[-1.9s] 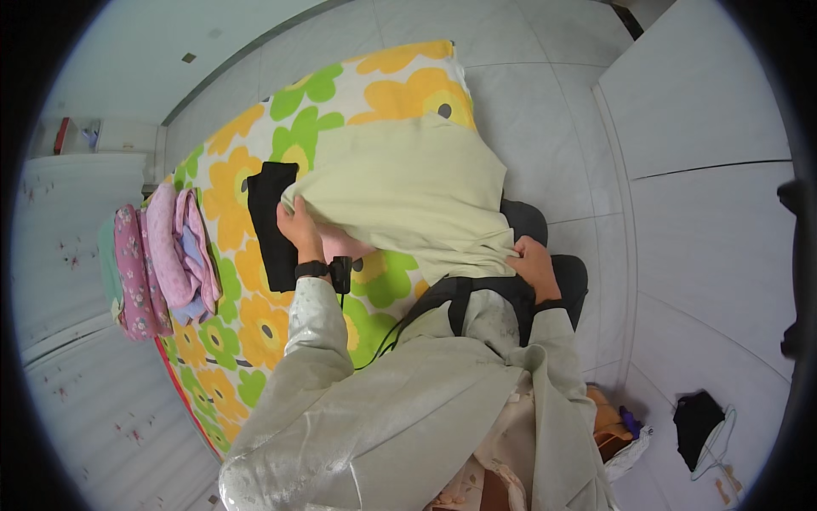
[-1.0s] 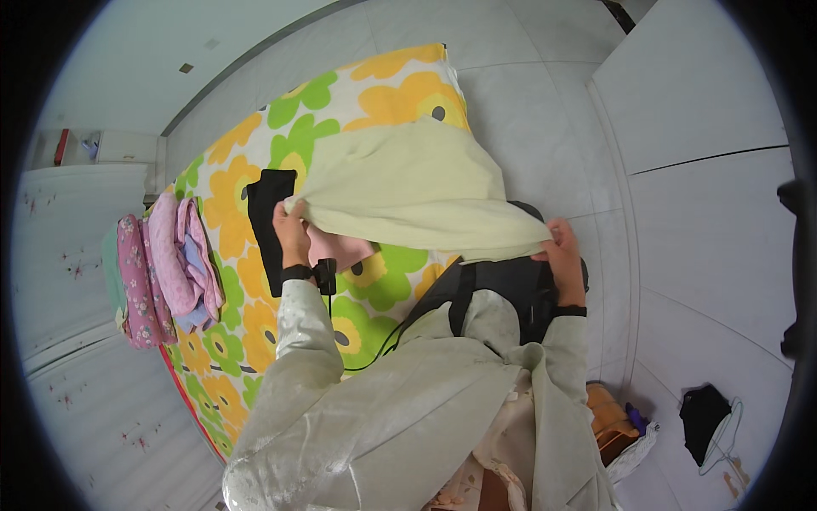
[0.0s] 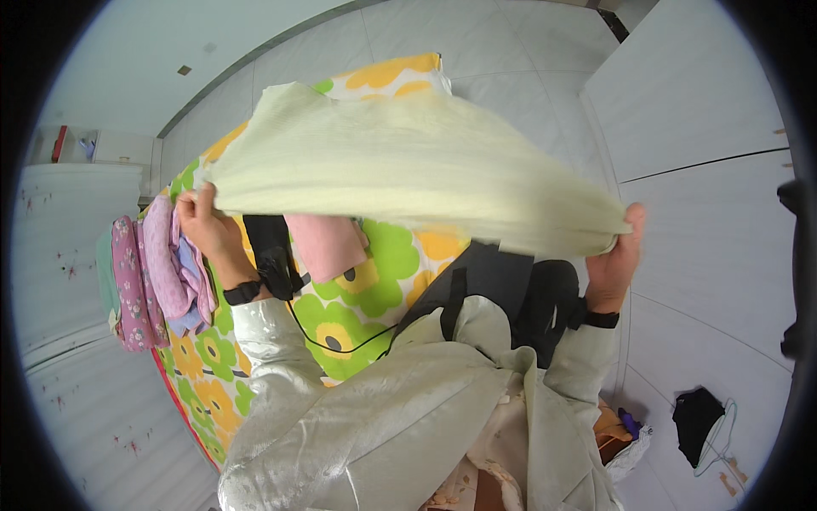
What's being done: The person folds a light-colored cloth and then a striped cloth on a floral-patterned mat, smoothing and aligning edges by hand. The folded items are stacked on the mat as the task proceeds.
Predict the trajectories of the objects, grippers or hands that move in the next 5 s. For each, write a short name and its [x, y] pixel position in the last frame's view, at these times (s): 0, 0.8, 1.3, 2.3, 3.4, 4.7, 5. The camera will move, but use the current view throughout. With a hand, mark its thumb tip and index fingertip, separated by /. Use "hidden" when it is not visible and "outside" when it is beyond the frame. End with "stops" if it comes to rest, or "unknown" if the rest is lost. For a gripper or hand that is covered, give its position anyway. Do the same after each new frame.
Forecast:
pale green garment: [402, 166] [397, 194] [432, 191] stops
left hand: [210, 183]/[202, 195] [302, 222]/[298, 219] [434, 230]/[434, 225] [363, 193]/[362, 191] [415, 222]/[419, 211] [364, 181]/[365, 162] [353, 180]/[352, 165]
right hand: [619, 217]/[621, 218] [510, 259]/[504, 259] stops

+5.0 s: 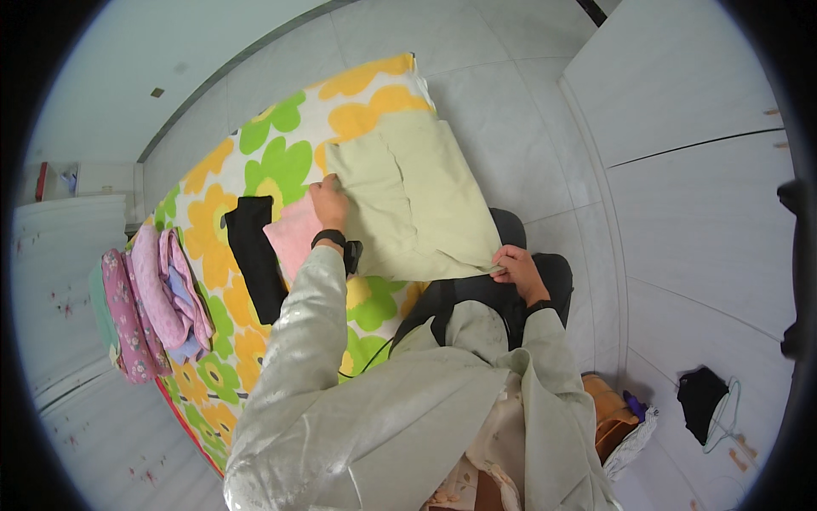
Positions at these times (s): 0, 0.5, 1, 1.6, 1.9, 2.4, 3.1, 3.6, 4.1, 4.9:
left hand: [336, 193]/[333, 177] [343, 185]/[334, 167] [353, 182]/[341, 155] [393, 168]/[379, 160] [379, 168]/[370, 167] [366, 172]/[366, 164] [371, 168]/[366, 167] [387, 169]/[377, 164] [377, 157]/[373, 154] [379, 262]/[377, 244]

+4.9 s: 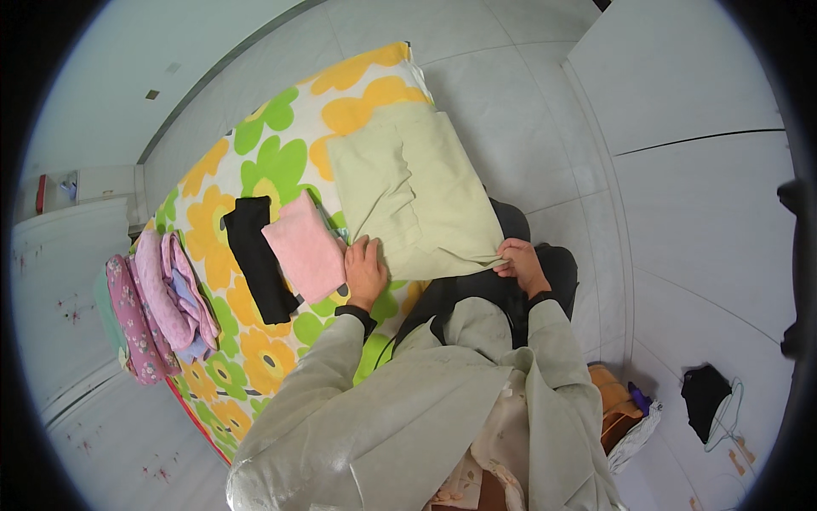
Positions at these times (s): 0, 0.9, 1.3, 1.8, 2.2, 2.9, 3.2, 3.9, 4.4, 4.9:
pale green garment: [415, 194] [415, 193] [408, 193] [380, 196] [381, 203] [380, 199] [381, 201] [413, 229] [411, 199] [406, 187]
left hand: [379, 259]/[377, 241] [412, 244]/[410, 226] [453, 232]/[456, 227] [363, 252]/[365, 245] [361, 267]/[356, 256] [359, 205]/[336, 204] [363, 209]/[361, 207] [376, 242]/[385, 212] [351, 196]/[355, 181] [373, 179]/[373, 181]
right hand: [505, 255]/[499, 253] [506, 254]/[500, 251] [476, 252]/[474, 251] [457, 261]/[449, 251] [471, 247]/[465, 243] [483, 242]/[474, 239] unknown

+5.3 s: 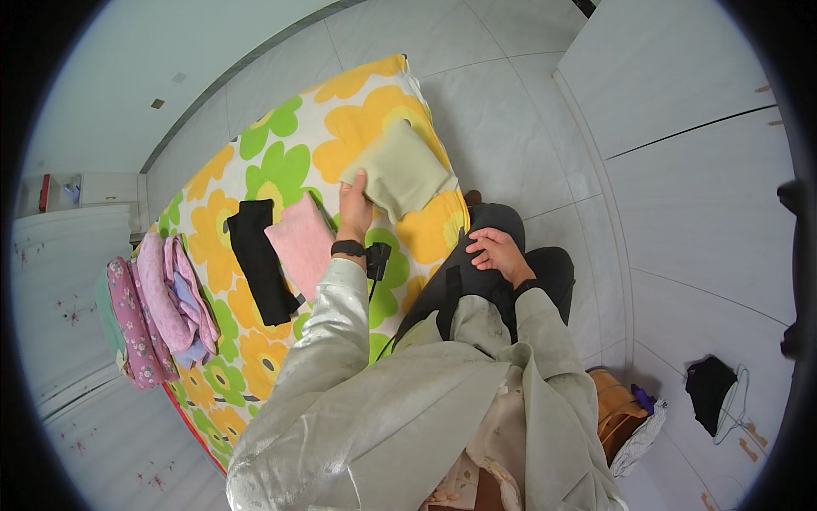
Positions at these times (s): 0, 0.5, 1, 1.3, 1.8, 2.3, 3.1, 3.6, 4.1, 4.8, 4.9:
pale green garment: [398, 170] [383, 174] [386, 185] [399, 194] [409, 197] [396, 190] [405, 201] [422, 226] [425, 227] [396, 199] [396, 198]
left hand: [361, 173]/[365, 166] [351, 184]/[350, 189] [365, 212]/[361, 202] [385, 233]/[386, 223] [405, 213]/[392, 201] [377, 231]/[380, 211] [391, 235]/[382, 224] [394, 240]/[386, 226] [405, 220]/[400, 215] [391, 257]/[395, 242] [383, 246]/[375, 230]

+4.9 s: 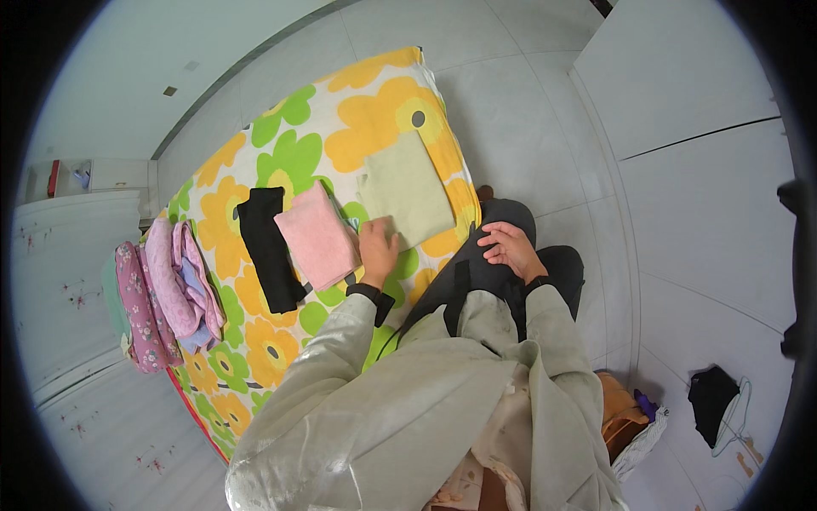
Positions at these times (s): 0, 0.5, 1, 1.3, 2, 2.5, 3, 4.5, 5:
left hand: [393, 237]/[386, 221] [394, 234]/[386, 239] [419, 250]/[424, 223] [422, 233]/[429, 209] [397, 209]/[408, 198] [413, 222]/[415, 192] [409, 211]/[419, 186] [365, 219]/[356, 203] [367, 208]/[355, 192]

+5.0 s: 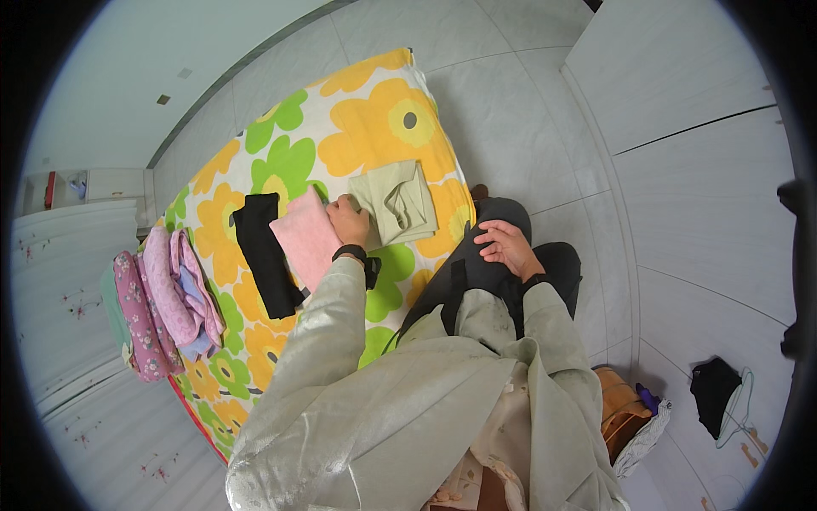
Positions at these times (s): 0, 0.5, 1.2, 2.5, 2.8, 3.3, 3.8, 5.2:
left hand: [362, 211]/[350, 196] [355, 192]/[351, 187] [360, 210]/[350, 201] [338, 194]/[336, 196] [337, 197]/[326, 191] [407, 236]/[395, 225] [409, 242]/[401, 235] [373, 199]/[360, 191]

